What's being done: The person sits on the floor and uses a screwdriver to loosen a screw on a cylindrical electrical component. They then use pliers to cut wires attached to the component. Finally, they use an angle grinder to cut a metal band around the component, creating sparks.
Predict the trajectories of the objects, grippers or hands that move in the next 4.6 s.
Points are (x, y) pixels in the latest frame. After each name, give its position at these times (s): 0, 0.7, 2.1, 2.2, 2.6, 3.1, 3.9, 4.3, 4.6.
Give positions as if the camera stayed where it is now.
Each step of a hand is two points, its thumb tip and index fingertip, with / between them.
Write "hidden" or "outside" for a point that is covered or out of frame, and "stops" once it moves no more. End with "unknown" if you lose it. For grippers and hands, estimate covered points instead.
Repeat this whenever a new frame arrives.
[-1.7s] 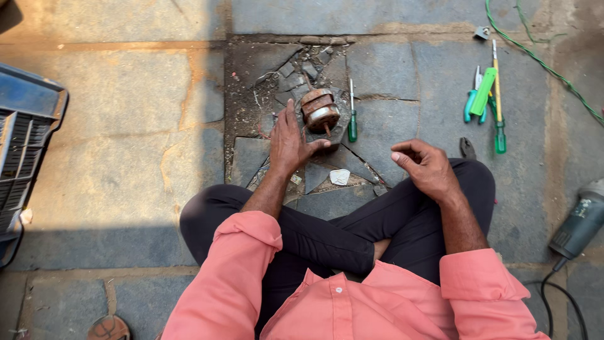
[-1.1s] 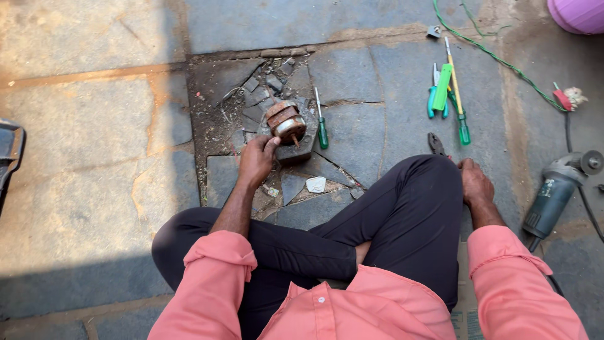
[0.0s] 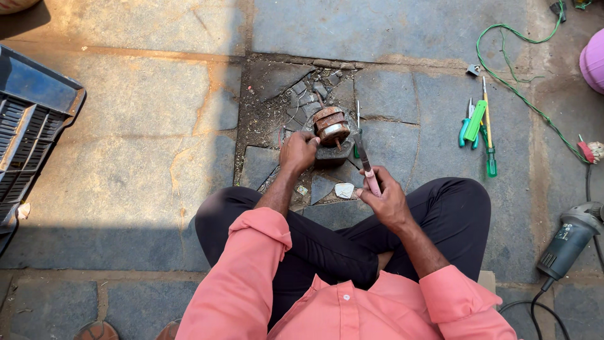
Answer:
red and pink handled pliers: (366, 165) (345, 184) (327, 165) (327, 163) (326, 162) (325, 166) (350, 164) (521, 153) (499, 177)
bunch of thin coloured wires: hidden hidden hidden hidden hidden hidden (305, 136) (317, 144) (444, 120)
left hand: (318, 141)/(315, 140) (316, 144)/(314, 145) (315, 143)/(313, 155) (316, 144)/(312, 156) (315, 142)/(314, 152) (314, 141)/(313, 151) (303, 135)/(307, 142) (313, 123)/(319, 131) (442, 100)/(449, 114)
right hand: (356, 194)/(360, 177) (346, 204)/(346, 191) (334, 185)/(322, 164) (332, 185)/(321, 164) (329, 182)/(325, 169) (324, 169)/(314, 172) (347, 166)/(335, 175) (501, 172)/(515, 165) (487, 193)/(507, 186)

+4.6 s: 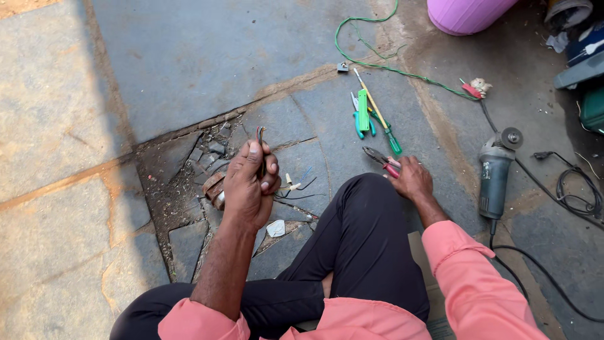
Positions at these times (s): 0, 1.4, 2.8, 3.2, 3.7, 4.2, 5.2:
rusty cylindrical motor: (216, 190) (216, 190) (216, 190) (216, 190) (213, 191) (202, 190) (202, 190)
red and pink handled pliers: (384, 161) (363, 171) stops
bunch of thin coloured wires: (261, 161) (291, 47) hidden hidden hidden (239, 19) hidden
left hand: (249, 146)/(263, 154) (292, 237)/(289, 227) (408, 336)/outside outside (224, 213)/(179, 183) (85, 167)/(69, 169) (85, 157)/(77, 153)
right hand: (387, 177)/(401, 163) (296, 15)/(288, 21) (342, 39)/(337, 20) (262, 154)/(256, 142) (261, 223)/(259, 212) outside outside

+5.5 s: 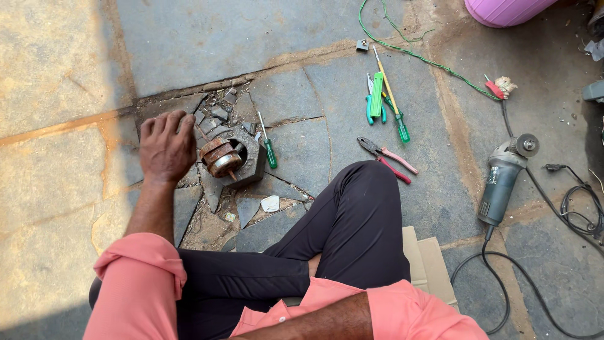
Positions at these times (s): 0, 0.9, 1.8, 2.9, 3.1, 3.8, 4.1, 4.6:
red and pink handled pliers: (383, 156) (372, 141) (382, 144) (392, 148) stops
left hand: (190, 124)/(185, 111) (222, 178)/(195, 145) (225, 181)/(202, 164) (208, 155)/(187, 158) (201, 152)/(207, 162) (214, 146)/(186, 150) (239, 170)/(203, 138) (245, 158)/(203, 141)
right hand: outside/(219, 338) (366, 155)/(378, 126) (372, 152)/(389, 128) (251, 140)/(255, 120) (246, 143)/(251, 125) (247, 139)/(254, 115) (319, 113)/(332, 85) (455, 166)/(478, 150)

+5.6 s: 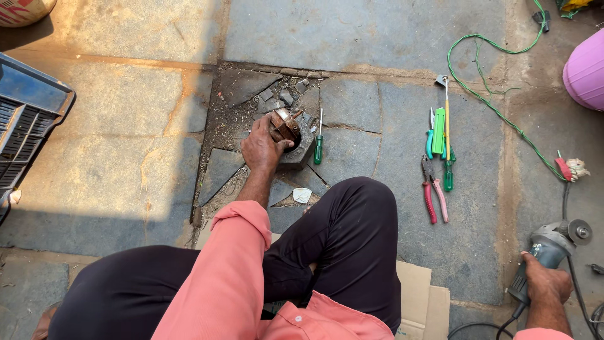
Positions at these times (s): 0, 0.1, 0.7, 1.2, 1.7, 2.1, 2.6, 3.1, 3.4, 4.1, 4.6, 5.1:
grey angle grinder: (545, 255) (545, 251) (470, 196) (466, 197) (384, 206) (331, 192) (291, 160) (265, 167) (266, 159) (290, 165) (363, 194) (415, 201)
left hand: (294, 147)/(269, 116) (293, 147)/(269, 116) (279, 113)/(249, 101) (356, 274)/(341, 220) (385, 278)/(372, 239) (374, 254)/(379, 227) (328, 205)/(326, 164) (289, 188)/(283, 161) (287, 181)/(285, 154) (333, 236)/(334, 210) (390, 261)/(383, 240) (398, 274)/(386, 235)
right hand: (518, 247)/(547, 276) (519, 248)/(545, 266) (448, 208)/(452, 195) (432, 220)/(443, 193) (362, 224)/(385, 191) (330, 216)/(359, 181) (431, 270)/(444, 253) outside outside outside (423, 227)/(424, 192) (446, 205)/(396, 193)

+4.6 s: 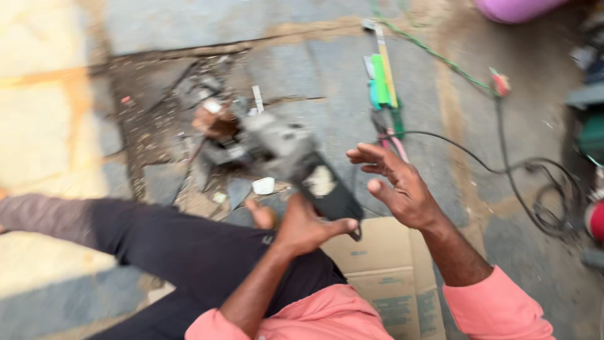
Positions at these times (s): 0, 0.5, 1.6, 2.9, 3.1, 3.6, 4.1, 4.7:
rusty cylindrical motor: (214, 120) (214, 120) (197, 131) (210, 123) (212, 121) stops
grey angle grinder: (304, 168) (354, 160) (279, 137) (249, 120) (248, 118) (248, 114) (245, 113) (259, 111)
left hand: (349, 223)/(335, 206) (358, 231)/(334, 199) (185, 161)/(162, 158) (190, 152)/(193, 149) (191, 150)/(195, 149) (191, 148)/(196, 148) (193, 143)/(196, 146) (190, 152)/(190, 147)
right hand: (372, 183)/(362, 149) (383, 156)/(334, 158) (271, 147)/(278, 137) (233, 135)/(248, 102) (232, 133)/(247, 98) (236, 131)/(248, 97) (234, 130)/(245, 100) (248, 124)/(257, 102)

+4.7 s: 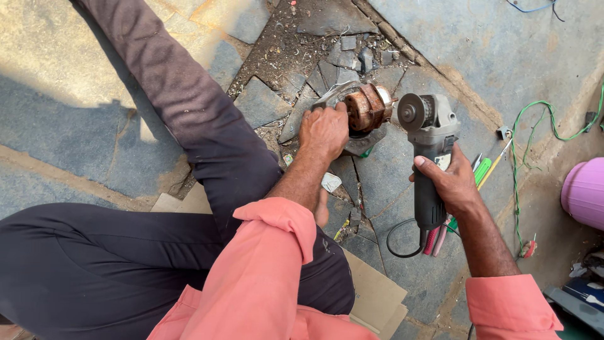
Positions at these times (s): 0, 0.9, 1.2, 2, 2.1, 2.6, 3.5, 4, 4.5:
rusty cylindrical motor: (367, 107) (363, 104) (363, 101) (367, 98) (369, 98) (371, 95) (372, 93) stops
grey angle grinder: (432, 158) (414, 144) (416, 143) (417, 143) (417, 143) (419, 141) stops
left hand: (336, 121)/(335, 115) (361, 135)/(347, 84) (362, 134)/(346, 80) (362, 125)/(347, 78) (362, 124)/(348, 78) (358, 116)/(348, 75) stops
right hand: (418, 160)/(431, 146) (397, 150)/(414, 133) (398, 148)/(422, 128) (399, 149)/(419, 132) (400, 149)/(418, 131) (401, 147)/(421, 129) stops

